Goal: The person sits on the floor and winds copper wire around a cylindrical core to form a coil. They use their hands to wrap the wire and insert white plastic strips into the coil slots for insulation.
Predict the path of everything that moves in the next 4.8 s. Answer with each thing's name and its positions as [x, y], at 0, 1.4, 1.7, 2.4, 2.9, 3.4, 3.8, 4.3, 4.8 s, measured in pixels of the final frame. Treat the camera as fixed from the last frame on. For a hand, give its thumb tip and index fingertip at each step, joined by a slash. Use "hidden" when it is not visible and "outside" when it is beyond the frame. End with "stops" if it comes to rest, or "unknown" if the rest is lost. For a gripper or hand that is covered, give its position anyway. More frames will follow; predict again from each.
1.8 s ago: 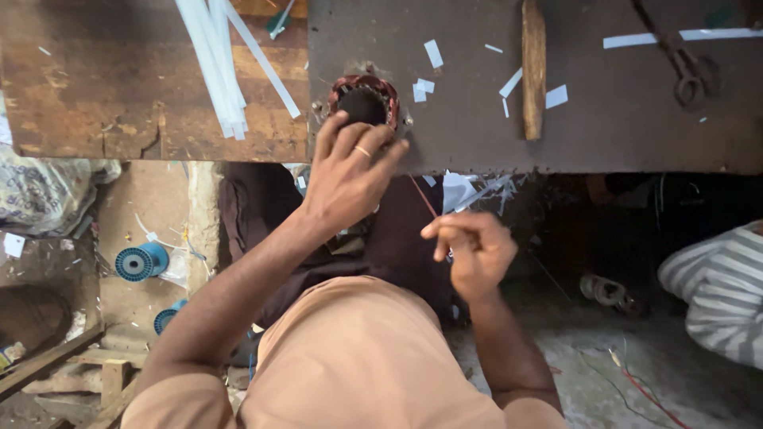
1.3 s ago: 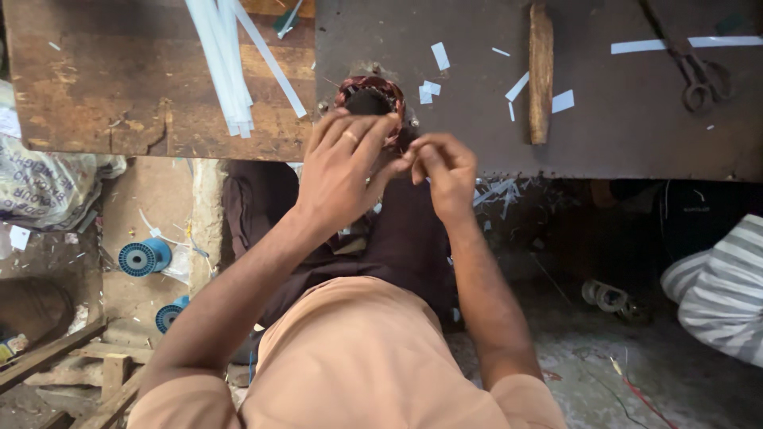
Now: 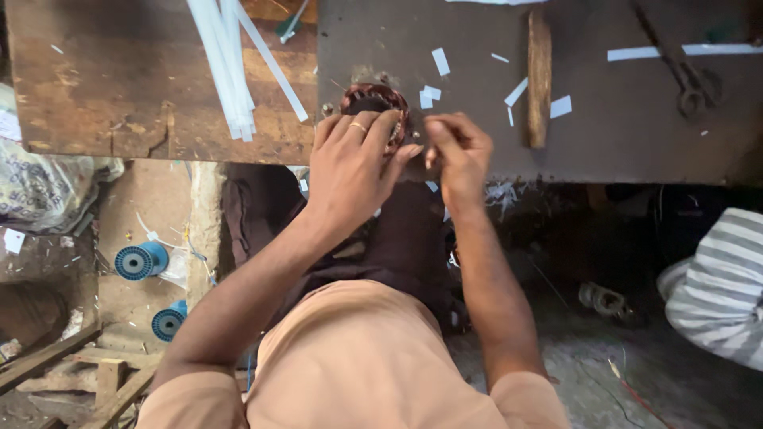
copper-wound stator core: [374, 117] [368, 111] [372, 114] [372, 116] [369, 115] [369, 115] [370, 112] [367, 101] [362, 108]
thin copper wire: [418, 131] [416, 166] [411, 143] [412, 177] [428, 177] [406, 117] [433, 124] [383, 184] [415, 201]
left hand: [411, 148]/[397, 127] [391, 160]/[404, 143] [391, 151]/[388, 130] [389, 156]/[390, 139] [403, 221]/[416, 212] [366, 105]/[362, 78] [388, 154]/[415, 94] [350, 146]/[380, 107] [398, 194]/[405, 171]
right hand: [435, 122]/[432, 119] [446, 184]/[445, 173] [419, 140]/[410, 139] [450, 183]/[437, 182] [455, 158]/[452, 146] [418, 127]/[414, 117] [473, 107]/[460, 106] [388, 230]/[371, 232] [438, 216]/[429, 218]

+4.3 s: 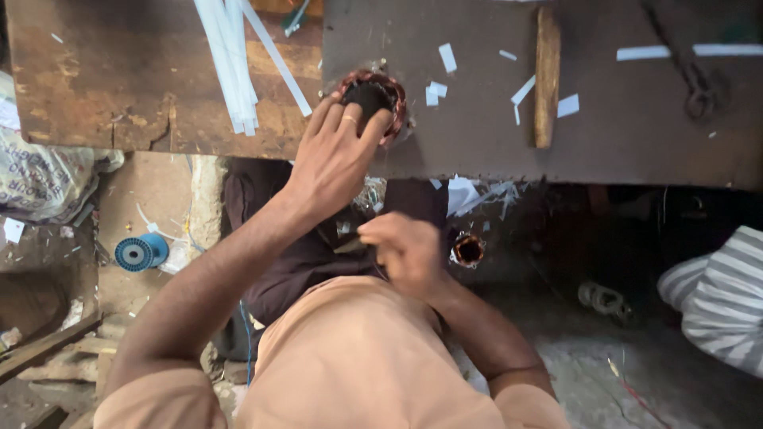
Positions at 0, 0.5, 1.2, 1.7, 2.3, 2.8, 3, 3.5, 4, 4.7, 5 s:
copper-wound stator core: [371, 107] [366, 115] [370, 115] [370, 117] [369, 119] [365, 124] [367, 124] [365, 118] [364, 126] stops
thin copper wire: [386, 191] [418, 208] [420, 124] [399, 143] [412, 162] [424, 180] [428, 167] [437, 139] [428, 175] [407, 213] [408, 197]
left hand: [354, 152]/[384, 113] [401, 201]/[408, 178] [403, 143]/[383, 125] [380, 164]/[374, 147] [380, 156]/[371, 151] [402, 186]/[411, 174] [402, 304]/[428, 292] [399, 167]/[414, 101] [354, 174]/[386, 130] [390, 191]/[403, 172] [403, 213]/[407, 196]
right hand: [390, 236]/[373, 238] [441, 223]/[432, 225] [437, 113]/[433, 104] [409, 148]/[403, 144] [418, 184]/[418, 180] [469, 158]/[459, 150] [421, 137]/[421, 120] [481, 146]/[469, 151] [475, 187]/[464, 197] [435, 242]/[425, 241] [404, 180]/[392, 172]

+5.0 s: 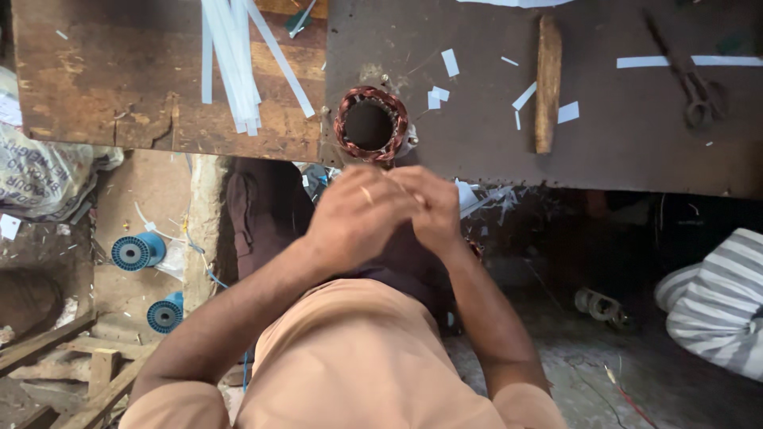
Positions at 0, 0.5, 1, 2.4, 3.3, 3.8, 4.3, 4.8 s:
thin copper wire: [412, 195] [413, 174] [422, 190] [392, 185] [403, 185] [423, 145] [403, 166] [396, 169]
left hand: [407, 210]/[412, 194] [380, 173]/[377, 146] [385, 173]/[393, 163] [384, 183]/[391, 175] [408, 260]/[426, 253] [394, 150]/[384, 129] [391, 157]/[391, 141] [387, 171]/[388, 150]
right hand: [408, 178]/[396, 169] [461, 177]/[449, 179] [456, 217]/[445, 214] [394, 205]/[396, 197] [449, 211]/[452, 213] [449, 151]/[442, 152] [409, 166]/[425, 145] [400, 172]/[413, 166]

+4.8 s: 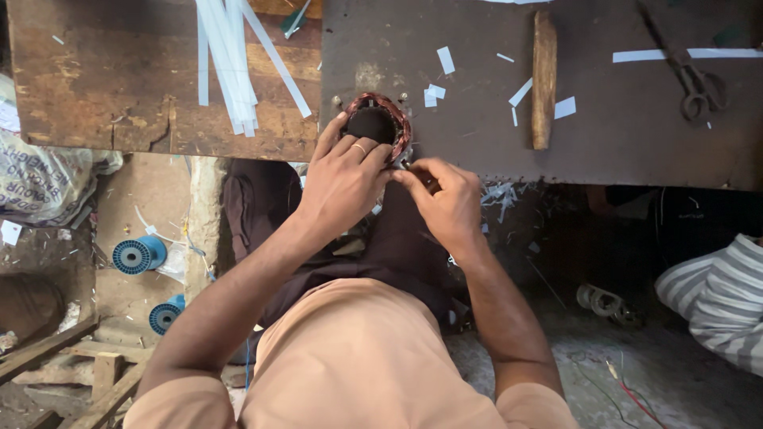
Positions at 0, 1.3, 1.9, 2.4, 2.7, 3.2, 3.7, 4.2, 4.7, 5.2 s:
thin copper wire: [395, 169] [417, 166] [414, 173] [413, 178] [410, 158] [409, 174] [382, 174] [355, 173] [355, 143] [361, 135]
left hand: [386, 172]/[386, 150] [394, 168]/[407, 160] [384, 166]/[376, 155] [397, 173]/[405, 159] [405, 164]/[407, 150] [389, 164]/[385, 148] [385, 177]/[390, 164] [319, 163]/[315, 163] [330, 142]/[341, 135] [381, 162]/[384, 153]
right hand: [399, 172]/[412, 166] [456, 159]/[437, 149] [430, 169]/[430, 167] [440, 181]/[428, 172] [400, 164]/[393, 170] [447, 171]/[435, 170] [380, 183]/[379, 175] [401, 178]/[395, 169] [379, 149]/[372, 141] [369, 135]/[361, 125]

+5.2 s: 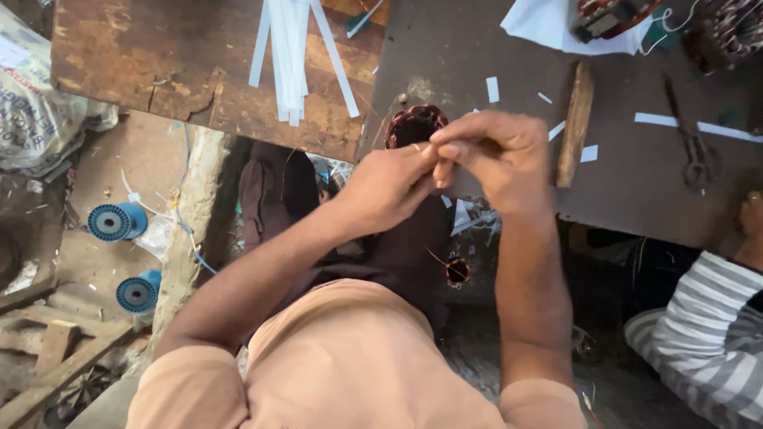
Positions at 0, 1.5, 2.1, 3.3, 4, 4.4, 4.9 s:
thin copper wire: [432, 145] [505, 114] [479, 67] hidden hidden hidden hidden
white plastic strip: hidden hidden hidden hidden [276, 76] [259, 85] [405, 305]
left hand: [441, 174]/[446, 165] [489, 98]/[473, 115] [489, 101]/[474, 118] [369, 217]/[369, 226] [288, 127]/[279, 93] [283, 166]/[258, 128] [394, 277]/[392, 268]
right hand: [444, 147]/[440, 136] [529, 116]/[536, 108] [442, 140]/[454, 127] [512, 210]/[510, 209] [469, 241]/[460, 236] [455, 234]/[447, 233] [396, 286]/[404, 265]

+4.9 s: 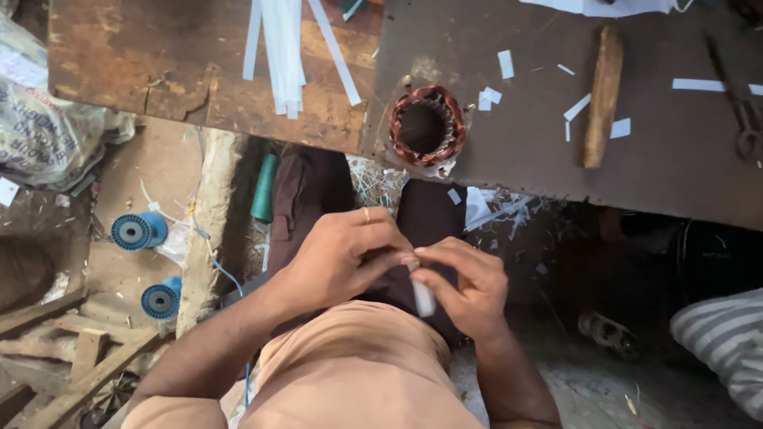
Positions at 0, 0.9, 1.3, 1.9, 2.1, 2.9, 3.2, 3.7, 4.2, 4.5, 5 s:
copper-wound stator core: [426, 126] [450, 140] [452, 143] [450, 143] [449, 144] [450, 145] [452, 143] [463, 145] stops
white plastic strip: [422, 292] [506, 142] [497, 132] [488, 127] [488, 126] [488, 145] [499, 185] [493, 193] [505, 273] [563, 251] [475, 216]
left hand: [409, 263]/[406, 254] [432, 209]/[430, 85] [421, 193]/[471, 95] [421, 194]/[472, 100] [419, 194]/[467, 101] [417, 192]/[472, 96] [420, 194]/[477, 103] [468, 208]/[469, 105] [440, 196]/[474, 83] [439, 202]/[485, 109] [457, 191]/[482, 108]
right hand: [412, 273]/[420, 251] [510, 149]/[516, 136] [500, 137]/[506, 121] [491, 135]/[495, 118] [492, 134]/[497, 116] [496, 152]/[487, 122] [486, 156]/[492, 141] [505, 148]/[504, 131] [512, 156]/[511, 138] [514, 143]/[509, 131] [499, 172]/[502, 140]

